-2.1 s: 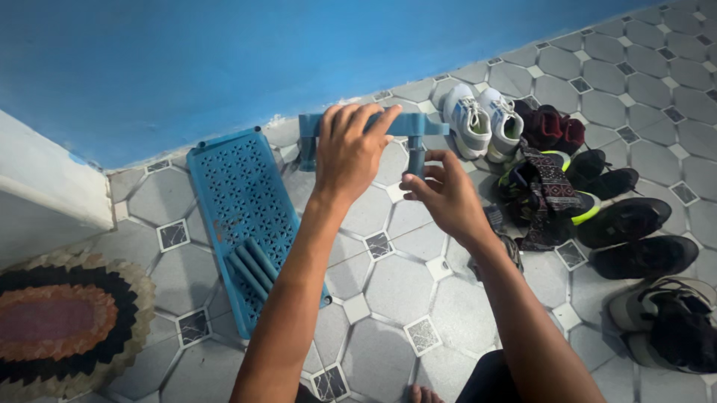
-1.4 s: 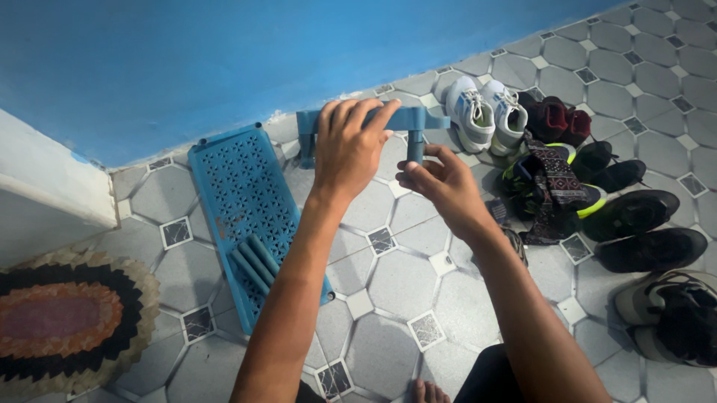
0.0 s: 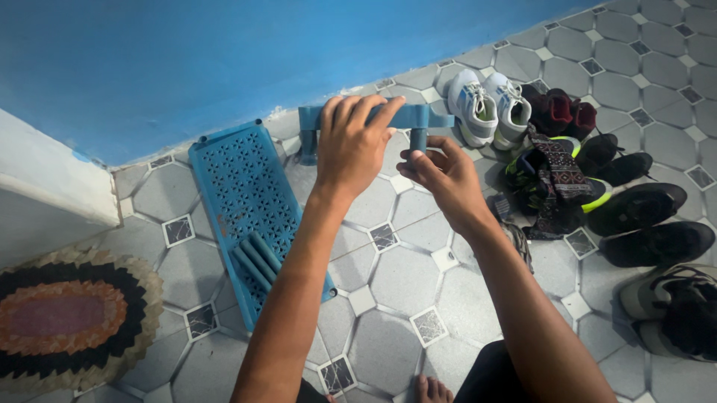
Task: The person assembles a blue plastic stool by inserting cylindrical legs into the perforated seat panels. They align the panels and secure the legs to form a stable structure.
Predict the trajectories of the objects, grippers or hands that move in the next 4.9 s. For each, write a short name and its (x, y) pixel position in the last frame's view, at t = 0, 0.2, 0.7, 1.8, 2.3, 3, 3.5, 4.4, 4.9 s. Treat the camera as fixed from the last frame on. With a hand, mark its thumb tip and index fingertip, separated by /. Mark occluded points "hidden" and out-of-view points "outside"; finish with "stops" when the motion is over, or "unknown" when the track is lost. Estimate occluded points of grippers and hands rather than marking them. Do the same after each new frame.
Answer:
blue perforated panel with short legs: (376, 115) (377, 117) (373, 118) (374, 115) (371, 114) (375, 112) (379, 121) (373, 156) (375, 167)
short blue plastic leg: (418, 143) (417, 144) (412, 148) (413, 161) (411, 163) (411, 165) (418, 180) hidden hidden
left hand: (391, 131)/(399, 99) (394, 133)/(407, 98) (409, 171)/(411, 102) (405, 178)/(409, 111) (402, 183)/(406, 117) (402, 183)/(408, 117) (380, 130)/(355, 109) (346, 204)/(331, 193) (345, 220)/(340, 215)
right hand: (417, 155)/(414, 145) (417, 155)/(414, 144) (410, 159)/(410, 145) (407, 183)/(424, 108) (416, 183)/(420, 116) (419, 184)/(421, 117) (420, 195)/(427, 150) (429, 207)/(442, 190) (410, 232)/(417, 239)

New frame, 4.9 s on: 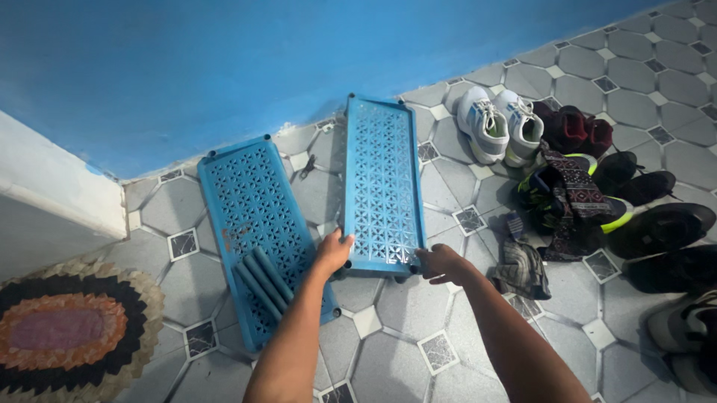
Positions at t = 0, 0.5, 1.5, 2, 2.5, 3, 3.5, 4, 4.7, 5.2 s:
blue perforated panel with short legs: (382, 185) (391, 188) (374, 191) (369, 191) (375, 192) (383, 197) (399, 210) (397, 210) (402, 211) (409, 213)
left hand: (352, 237)/(346, 232) (364, 253)/(352, 248) (363, 237)/(358, 232) (356, 236)/(351, 230) (369, 244)/(357, 238) (364, 217)/(350, 219) (376, 221)/(357, 217) (375, 223)/(356, 219) (383, 230)/(381, 229) (384, 235)/(383, 239)
right hand: (418, 250)/(424, 257) (439, 251)/(440, 250) (444, 235)/(437, 234) (436, 241)/(433, 237) (427, 243)/(420, 252) (456, 251)/(450, 256) (491, 256)/(487, 256) (503, 249)/(490, 273) (496, 251)/(492, 264) (501, 254)/(504, 260)

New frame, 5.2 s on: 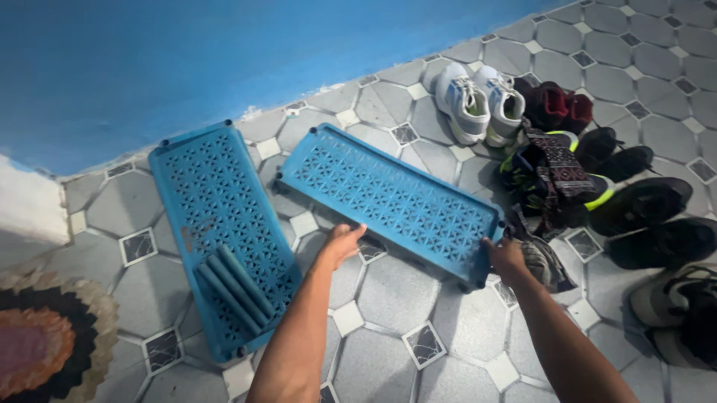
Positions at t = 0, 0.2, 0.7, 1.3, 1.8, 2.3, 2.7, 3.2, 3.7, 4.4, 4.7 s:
blue perforated panel with short legs: (390, 203) (390, 202) (393, 202) (399, 189) (384, 179) (384, 180) (384, 165) (397, 163) (398, 161) (393, 163) (392, 164)
left hand: (364, 227)/(364, 232) (356, 227)/(347, 225) (335, 221)/(332, 228) (315, 205)/(300, 193) (296, 193)/(283, 173) (318, 195)/(319, 190) (388, 208)/(380, 193) (468, 230)/(467, 208) (496, 245)/(495, 236) (450, 221)/(447, 209) (398, 210)/(387, 193)
right hand: (484, 240)/(487, 245) (482, 234)/(489, 240) (494, 237)/(497, 246) (490, 231)/(493, 240) (480, 217)/(484, 224) (480, 217)/(480, 225) (427, 227)/(435, 196) (470, 240)/(466, 232) (575, 321)/(582, 327) (484, 253)/(496, 227) (456, 247)/(456, 221)

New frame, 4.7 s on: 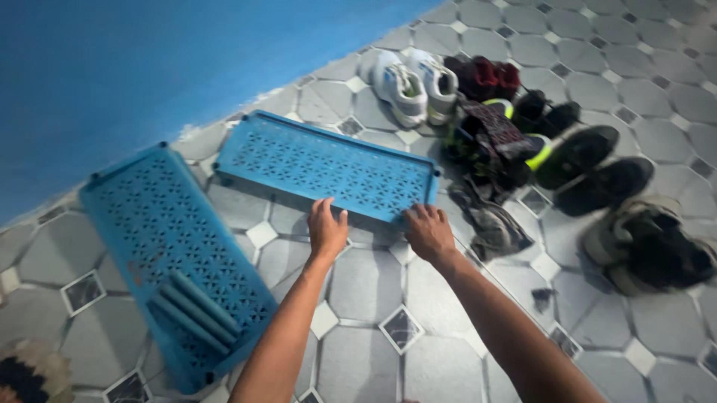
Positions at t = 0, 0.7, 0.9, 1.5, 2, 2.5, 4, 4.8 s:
blue perforated panel with short legs: (327, 168) (332, 172) (337, 176) (337, 176) (338, 186) (335, 192) stops
long blue plastic tube: (206, 302) (206, 302) (206, 302) (206, 302) (206, 302) (206, 302) (252, 283) (332, 215)
left hand: (345, 213)/(331, 198) (316, 222)/(288, 213) (315, 219)/(284, 201) (313, 231)/(299, 198) (308, 234)/(295, 205) (265, 221)/(259, 226) (210, 242)/(190, 232) (293, 216)/(282, 220)
right hand: (409, 237)/(403, 212) (412, 231)/(382, 207) (425, 227)/(390, 207) (411, 227)/(391, 201) (394, 236)/(382, 201) (316, 253)/(293, 234) (258, 292)/(261, 282) (339, 244)/(339, 238)

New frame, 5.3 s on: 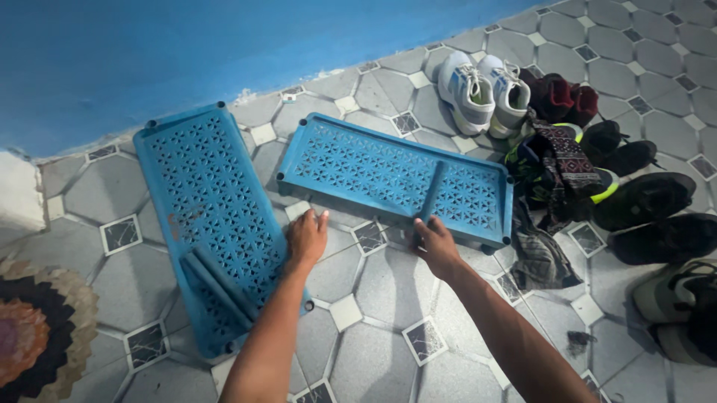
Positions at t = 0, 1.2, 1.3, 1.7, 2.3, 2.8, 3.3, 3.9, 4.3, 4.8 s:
blue perforated panel with short legs: (395, 178) (406, 190) (406, 190) (410, 190) (409, 196) (405, 199) stops
long blue plastic tube: (430, 197) (437, 194) (437, 195) (424, 196) (385, 192) (322, 183) (297, 183) (285, 192) stops
left hand: (327, 215)/(316, 214) (296, 208)/(277, 204) (293, 207)/(283, 210) (297, 207)/(284, 210) (299, 220)/(280, 205) (295, 223)/(281, 209) (293, 220)/(282, 207) (292, 217)/(285, 207) (282, 220)/(284, 212) (283, 220)/(287, 210)
right hand: (418, 223)/(417, 222) (437, 224)/(434, 223) (437, 225)/(433, 226) (423, 225)/(433, 219) (353, 211)/(350, 206) (304, 202)/(309, 197) (287, 209)/(294, 199) (285, 214)/(286, 204) stops

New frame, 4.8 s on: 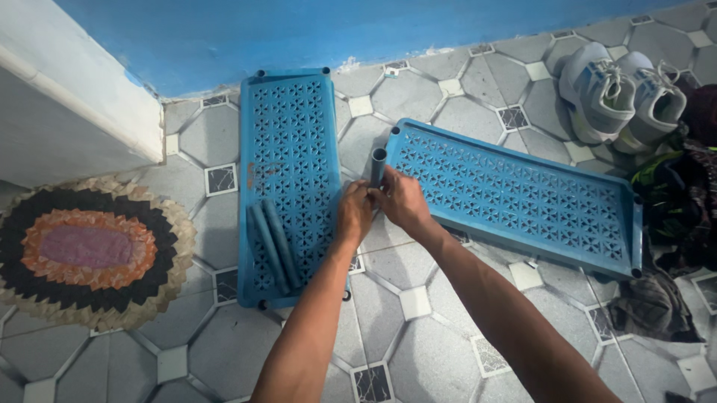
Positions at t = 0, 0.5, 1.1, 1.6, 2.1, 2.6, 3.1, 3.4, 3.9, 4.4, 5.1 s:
left hand: (366, 197)/(373, 187) (376, 200)/(371, 184) (389, 195)/(377, 183) (386, 197)/(373, 182) (382, 196)/(372, 183) (376, 195)/(372, 186) (375, 197)/(372, 185) (372, 184)/(373, 187) (389, 197)/(373, 182) stops
right hand: (371, 192)/(378, 180) (374, 194)/(369, 177) (374, 188)/(376, 180) (372, 187)/(377, 178) (373, 186)/(376, 173) (369, 186)/(378, 175) (367, 185)/(380, 176) (366, 184)/(382, 176) (374, 179)/(370, 165) (369, 177)/(382, 164) (375, 173)/(366, 151)

